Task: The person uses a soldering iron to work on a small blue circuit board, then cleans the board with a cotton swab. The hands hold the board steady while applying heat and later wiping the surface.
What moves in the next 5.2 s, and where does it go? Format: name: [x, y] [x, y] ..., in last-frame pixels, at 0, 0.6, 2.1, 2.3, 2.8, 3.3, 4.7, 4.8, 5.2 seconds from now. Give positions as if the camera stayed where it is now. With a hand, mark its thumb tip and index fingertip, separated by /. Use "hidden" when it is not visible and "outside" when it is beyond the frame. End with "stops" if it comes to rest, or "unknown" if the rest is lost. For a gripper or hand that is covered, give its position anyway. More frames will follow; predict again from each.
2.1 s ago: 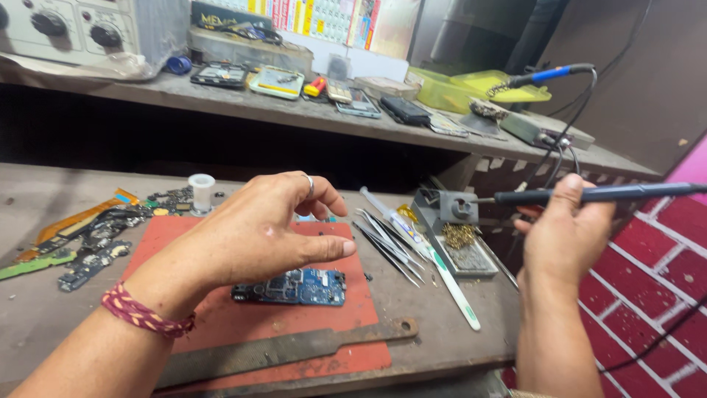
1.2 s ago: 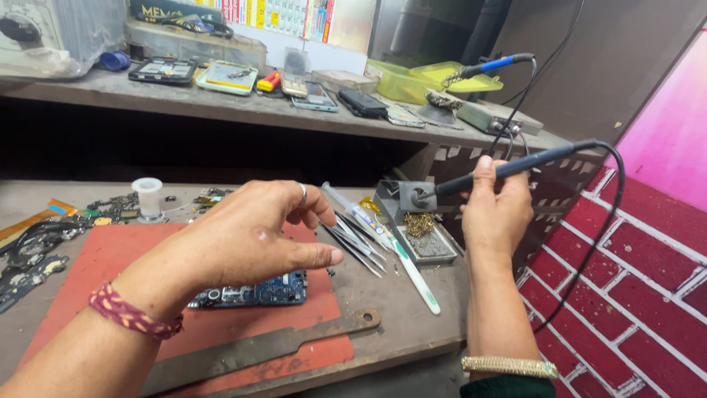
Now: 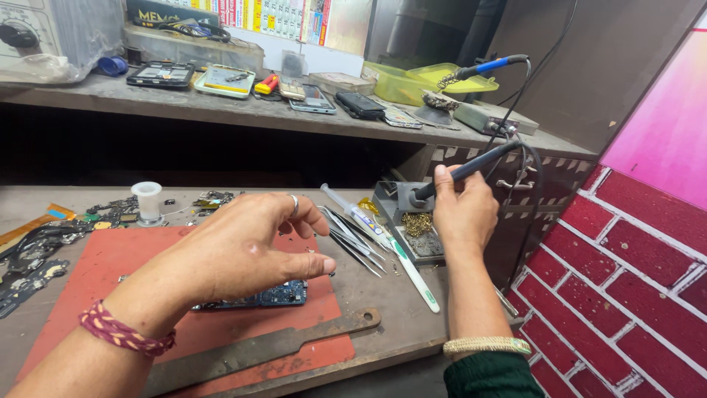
dark-handled soldering iron: [466, 169] [466, 178] [463, 192] stops
white and green toothbrush: [409, 264] [409, 264] [409, 264] [409, 264] [409, 264] [405, 266] [322, 235] [316, 243] [305, 244]
left hand: [336, 269]/[320, 233] [324, 255]/[314, 218] [317, 271]/[303, 240] [313, 273]/[303, 236] [282, 243]/[280, 239] [281, 246]/[268, 246] [187, 245]/[189, 241] [192, 251]/[185, 252] [188, 247]/[184, 242]
right hand: [440, 166]/[450, 172] [450, 170]/[450, 175] [431, 215]/[446, 205] [427, 225]/[429, 225] [409, 233]/[412, 232] [405, 273]/[415, 267] [328, 236]/[329, 237] [320, 246]/[331, 244] [302, 243]/[312, 237]

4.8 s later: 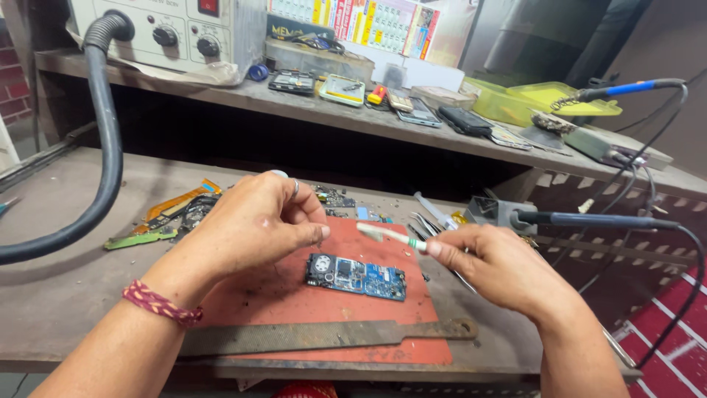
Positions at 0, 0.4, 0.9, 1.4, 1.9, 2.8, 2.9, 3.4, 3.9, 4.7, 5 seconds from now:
white and green toothbrush: [423, 245] [415, 245] [377, 252] [371, 254] [370, 248] [377, 233] [374, 236] [364, 250] [370, 249] [378, 238] [378, 240]
left hand: [323, 233]/[315, 233] [316, 230]/[312, 225] [320, 288]/[325, 202] [318, 289]/[324, 210] [319, 288]/[325, 212] [301, 290]/[318, 211] [306, 290]/[321, 210] [309, 290]/[328, 214] [305, 290]/[323, 223] [308, 290]/[326, 223] [302, 288]/[320, 221]
right hand: [427, 250]/[434, 250] [413, 243]/[418, 240] [376, 257]/[385, 253] [374, 260]/[377, 256] [375, 255]/[374, 246] [380, 238]/[382, 230] [374, 240]/[377, 231] [365, 256]/[370, 248] [368, 251]/[372, 250] [378, 238]/[387, 238] [379, 243]/[383, 241]

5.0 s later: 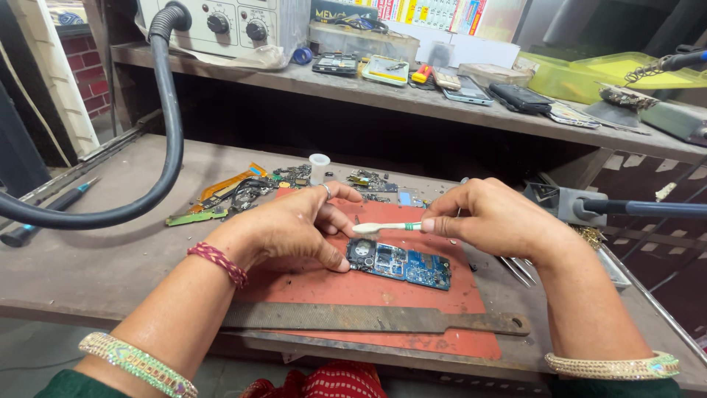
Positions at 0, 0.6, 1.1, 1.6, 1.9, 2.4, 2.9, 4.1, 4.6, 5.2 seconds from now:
white and green toothbrush: [421, 226] [407, 235] [405, 239] [406, 242] [410, 237] [414, 233] [412, 239] [404, 236] [406, 242] [428, 242]
right hand: [422, 228]/[426, 227] [404, 238]/[408, 237] [403, 238]/[417, 242] [402, 241]/[418, 248] [410, 231]/[433, 255] [414, 229]/[420, 235] [406, 235]/[423, 242] [396, 237]/[404, 239] [403, 245]/[417, 244] [421, 244]/[425, 234]

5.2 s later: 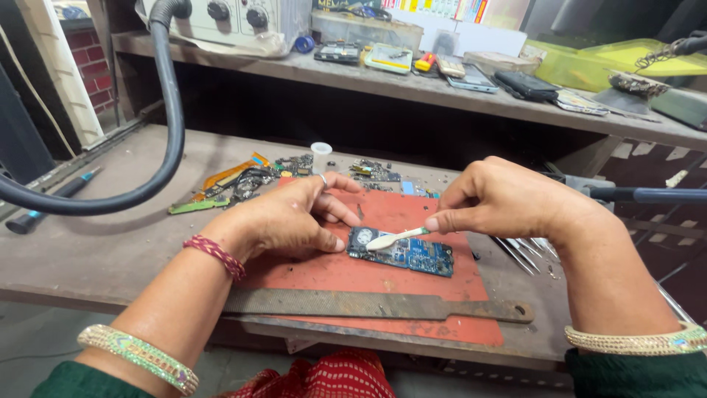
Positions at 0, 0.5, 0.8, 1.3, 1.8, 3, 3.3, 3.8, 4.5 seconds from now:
white and green toothbrush: [430, 229] [408, 213] [415, 217] [416, 218] [424, 219] [434, 224] [436, 224] [439, 226] [450, 227]
left hand: [337, 249]/[360, 195] [347, 252]/[358, 190] [346, 257]/[359, 191] [348, 258]/[363, 193] [350, 258]/[366, 198] [357, 260]/[375, 197] stops
right hand: [422, 231]/[427, 221] [405, 210]/[417, 214] [409, 217]/[422, 221] [410, 217]/[426, 222] [417, 219]/[432, 223] [428, 221]/[431, 218] [433, 223]/[435, 219] [441, 226]/[444, 227] [450, 223]/[454, 230]

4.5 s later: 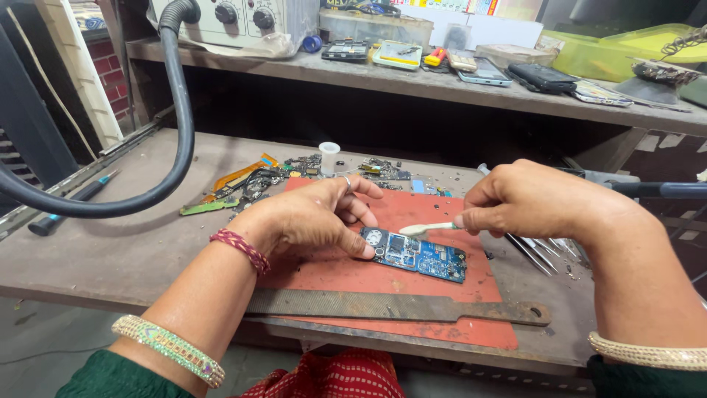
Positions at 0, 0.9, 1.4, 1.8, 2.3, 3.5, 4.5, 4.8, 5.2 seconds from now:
white and green toothbrush: [462, 226] [455, 226] [462, 222] [454, 224] [462, 227] [464, 227] [480, 226] stops
left hand: [367, 258]/[383, 200] [373, 265]/[389, 226] [371, 263]/[386, 225] [374, 264]/[387, 230] [372, 264]/[384, 228] [373, 263]/[388, 230] stops
right hand: [461, 222]/[466, 229] [451, 224]/[468, 239] [467, 220]/[481, 229] [452, 222]/[470, 231] [465, 225]/[472, 235] [467, 227]/[478, 231] [492, 225]/[504, 227] [487, 225]/[493, 225] [491, 223]/[498, 222]

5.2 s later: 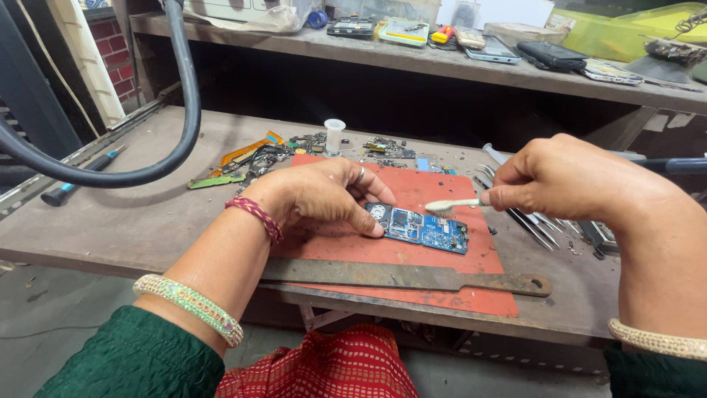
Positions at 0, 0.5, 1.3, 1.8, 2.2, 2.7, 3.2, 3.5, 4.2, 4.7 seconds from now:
white and green toothbrush: [487, 201] [455, 200] [452, 209] [456, 210] [455, 210] [460, 215] [460, 215] [457, 214] [452, 214] [458, 203]
right hand: [495, 199]/[502, 198] [451, 198]/[462, 203] [450, 207]/[448, 211] [456, 209]/[463, 212] [460, 209]/[468, 218] [453, 220]/[462, 221] [448, 221]/[451, 225] [447, 220]/[450, 223] [440, 218]/[450, 219] [451, 206]/[455, 200]

